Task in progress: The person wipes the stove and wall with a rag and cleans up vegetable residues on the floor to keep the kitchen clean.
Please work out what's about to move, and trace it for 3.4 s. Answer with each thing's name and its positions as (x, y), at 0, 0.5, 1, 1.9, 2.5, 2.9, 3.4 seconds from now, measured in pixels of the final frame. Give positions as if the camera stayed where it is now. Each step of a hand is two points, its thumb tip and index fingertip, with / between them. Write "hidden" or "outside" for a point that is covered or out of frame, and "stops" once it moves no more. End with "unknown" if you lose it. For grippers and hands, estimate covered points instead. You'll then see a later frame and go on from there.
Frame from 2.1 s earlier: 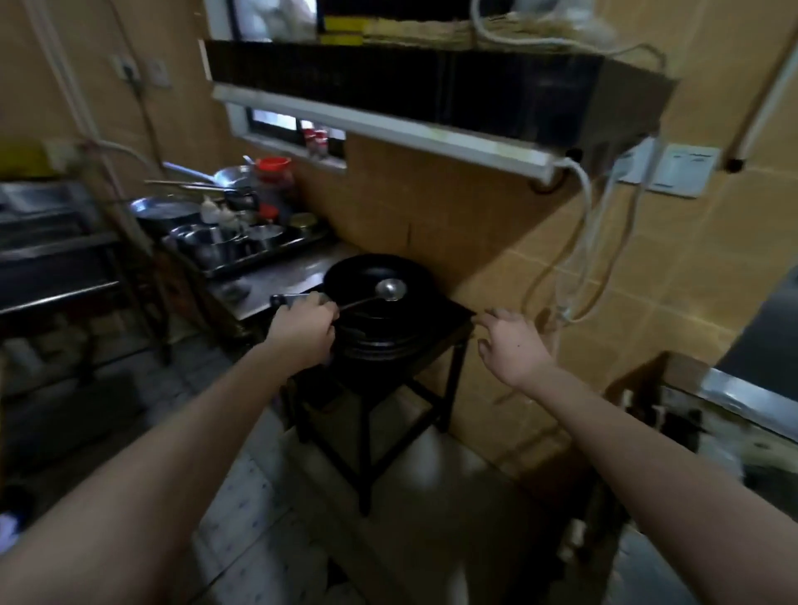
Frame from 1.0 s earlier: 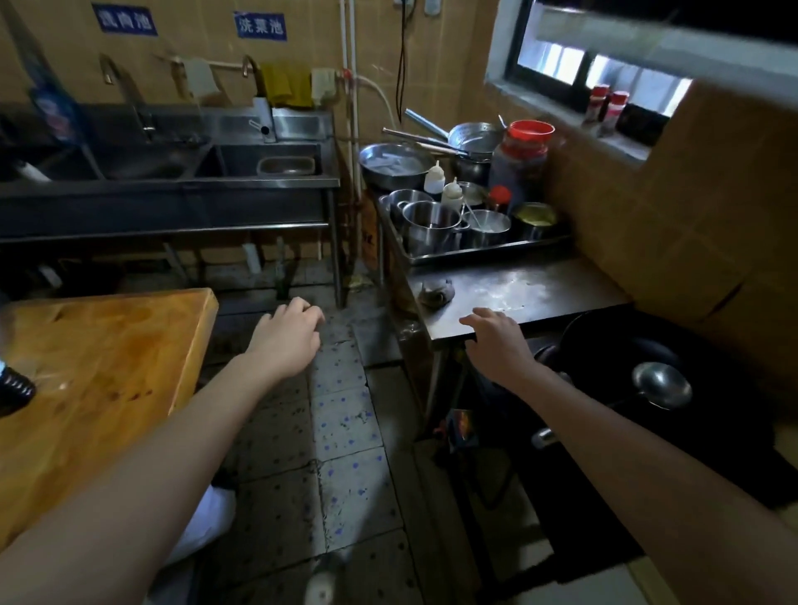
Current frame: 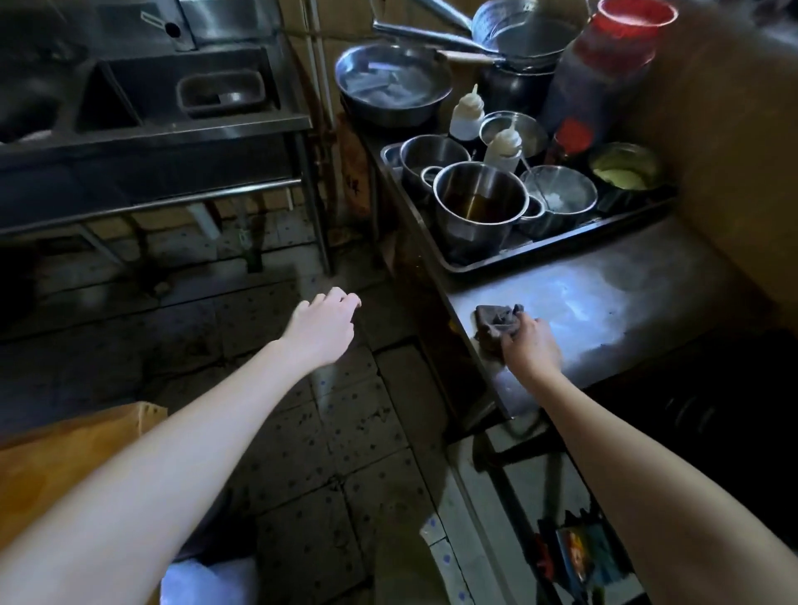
crumpled gray rag: (497, 323) (480, 320) (404, 288) (231, 130) (230, 100) (236, 124) (227, 117)
left hand: (347, 317)/(354, 298) (345, 285)/(351, 274) (289, 277)/(293, 267) (132, 133)/(141, 129) (135, 81)/(140, 80) (150, 84)/(156, 85) (127, 65)/(137, 64)
right hand: (507, 332)/(516, 324) (493, 322)/(488, 313) (411, 289)/(397, 277) (232, 120)/(218, 109) (234, 82)/(217, 70) (237, 115)/(220, 103) (218, 98)/(211, 84)

